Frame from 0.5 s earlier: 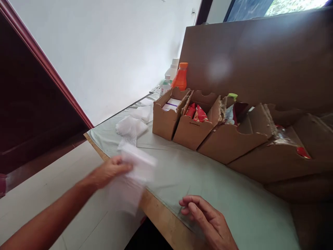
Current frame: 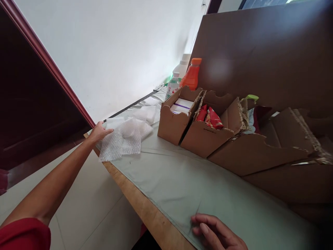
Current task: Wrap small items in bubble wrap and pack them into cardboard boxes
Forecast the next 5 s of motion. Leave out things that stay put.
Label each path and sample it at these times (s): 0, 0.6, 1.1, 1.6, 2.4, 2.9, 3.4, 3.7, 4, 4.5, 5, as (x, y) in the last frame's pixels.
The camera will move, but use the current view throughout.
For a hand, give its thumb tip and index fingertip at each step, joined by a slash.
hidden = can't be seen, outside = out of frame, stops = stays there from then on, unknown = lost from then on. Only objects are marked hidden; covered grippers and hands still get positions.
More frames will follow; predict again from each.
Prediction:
bubble wrap strip: (131, 138) (136, 139) outside outside outside outside outside outside outside outside outside
left hand: (113, 128)/(106, 122) (132, 119)/(131, 121) (214, 210)/(199, 210) unknown

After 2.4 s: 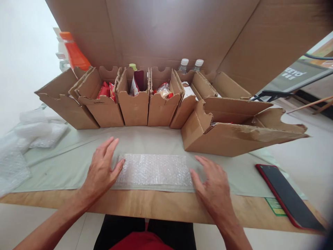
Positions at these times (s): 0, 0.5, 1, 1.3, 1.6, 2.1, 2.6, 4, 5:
bubble wrap strip: (155, 171) (155, 172) (151, 173) (153, 179) (155, 177) (155, 163) (151, 162) (151, 183) (309, 117)
left hand: (124, 158)/(123, 139) (136, 172)/(139, 158) (123, 163)/(123, 159) (126, 152)/(130, 144) (151, 162)/(157, 145) (145, 176)/(149, 163) (145, 187)/(149, 173) (142, 187)/(143, 175) (220, 134)/(226, 134)
right hand: (188, 166)/(188, 156) (172, 178)/(171, 162) (181, 163)/(177, 160) (179, 187)/(175, 175) (167, 200)/(160, 190) (176, 190)/(172, 178) (165, 182)/(155, 181) (160, 182)/(155, 177) outside/(328, 110)

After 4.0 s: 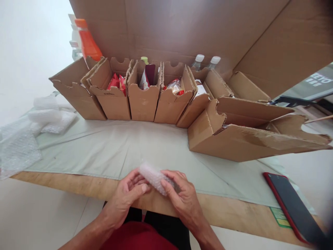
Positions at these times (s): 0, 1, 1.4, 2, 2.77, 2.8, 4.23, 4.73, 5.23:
cardboard box with red snack packets: (250, 133) (258, 134) (265, 130) (262, 129) (227, 156) (212, 155) (273, 197) outside (293, 123)
bubble wrap strip: (155, 178) outside (277, 133) (259, 139) (234, 147) (234, 147) (234, 147) hidden hidden
left hand: (147, 181)/(147, 170) (235, 136)/(242, 137) (232, 139)/(241, 142) (231, 140)/(243, 140) (184, 164)/(174, 142) (175, 162)/(167, 142) (200, 171)/(197, 154) (201, 187)/(207, 175) (198, 188)/(206, 179)
right hand: (164, 178)/(160, 173) outside (295, 119)/(285, 124) (266, 134)/(243, 130) (253, 177)/(246, 175) (244, 174)/(238, 172) (274, 231)/(287, 215) (297, 194)/outside (259, 136)/(330, 137)

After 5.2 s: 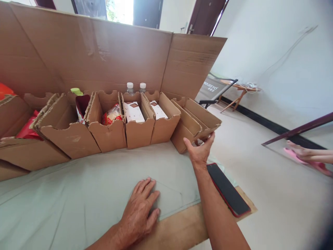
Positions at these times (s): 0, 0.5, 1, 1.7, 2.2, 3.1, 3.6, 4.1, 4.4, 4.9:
cardboard box with red snack packets: (193, 126) (167, 127) stops
cardboard box with white carton: (163, 118) (163, 118) (169, 134) (203, 206) (116, 157) (102, 146) (97, 148) (92, 150) (84, 157) (84, 157)
bubble wrap strip: hidden hidden hidden hidden hidden outside outside outside outside (78, 221)
left hand: (153, 209)/(159, 195) (153, 211)/(160, 195) (145, 192)/(145, 171) (155, 191)/(160, 167) (91, 178)/(89, 166) (85, 174)/(72, 159) outside outside outside (42, 234)/(56, 212)
right hand: (184, 138)/(214, 129) (181, 136)/(189, 123) (179, 153)/(175, 151) unknown

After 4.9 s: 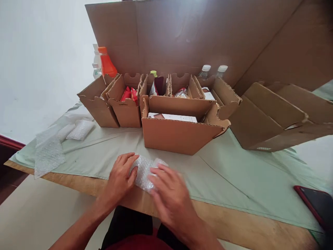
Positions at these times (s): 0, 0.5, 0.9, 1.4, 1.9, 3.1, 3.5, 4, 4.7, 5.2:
bubble wrap strip: (147, 173) (162, 187) (152, 182) (157, 192) (153, 176) (156, 176) (155, 183) (135, 181) (134, 158) (132, 162)
left hand: (135, 168)/(141, 159) (132, 167)/(133, 157) (131, 167)/(128, 162) (124, 161)/(122, 157) (117, 160)/(109, 146) (115, 163)/(112, 159) (113, 157)/(114, 159) (118, 151)/(123, 142) (119, 171)/(120, 155) (120, 187)/(124, 171)
right hand: (153, 187)/(146, 179) (217, 211)/(214, 206) (182, 188)/(167, 179) (214, 207)/(208, 210) (220, 185)/(209, 183) (193, 174)/(192, 170) (194, 189)/(189, 181) (144, 209)/(139, 206) (147, 183)/(140, 174) (139, 179)/(132, 178)

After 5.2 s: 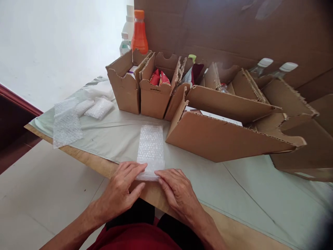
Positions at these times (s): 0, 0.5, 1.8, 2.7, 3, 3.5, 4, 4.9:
cardboard box with white carton: (224, 128) (224, 128) (224, 128) (224, 128) (232, 128) (233, 126) (237, 124) (254, 133)
bubble wrap strip: (150, 154) (149, 158) (158, 168) outside (296, 129) (280, 132) (267, 134) (299, 137)
left hand: (141, 180)/(148, 165) (141, 177)/(145, 161) (144, 175)/(136, 154) (195, 131)/(215, 103) (195, 124)/(210, 119) stops
right hand: (162, 177)/(153, 174) (160, 181)/(152, 173) (163, 174)/(160, 166) outside (325, 122)/(303, 125) unknown

